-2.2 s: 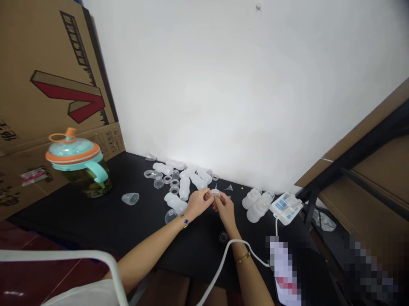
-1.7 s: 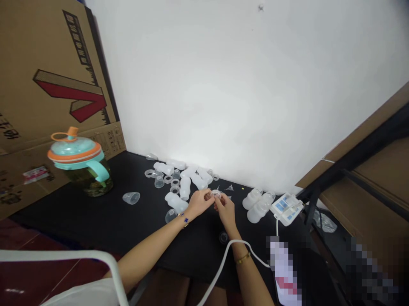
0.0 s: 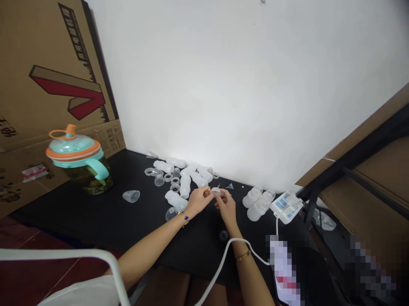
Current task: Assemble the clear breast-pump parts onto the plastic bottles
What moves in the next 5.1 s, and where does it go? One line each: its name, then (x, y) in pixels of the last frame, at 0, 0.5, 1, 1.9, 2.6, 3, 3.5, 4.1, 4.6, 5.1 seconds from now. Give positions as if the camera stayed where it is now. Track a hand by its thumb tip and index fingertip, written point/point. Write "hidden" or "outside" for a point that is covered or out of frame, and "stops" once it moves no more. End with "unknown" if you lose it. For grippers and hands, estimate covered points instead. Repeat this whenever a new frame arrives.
left hand: (213, 193)/(209, 197) (214, 191)/(213, 190) (216, 192)/(216, 189) (216, 190)/(216, 192) (216, 191)/(215, 194) (216, 191)/(215, 194) (215, 188)/(217, 188) (215, 189)/(215, 186) stops
right hand: (216, 193)/(216, 191) (215, 193)/(215, 191) (218, 191)/(219, 190) (217, 192)/(216, 193) (216, 191)/(216, 194) (217, 192)/(216, 194) (225, 188)/(222, 187) (222, 190)/(221, 188) (221, 191)/(220, 188) (218, 193)/(219, 187)

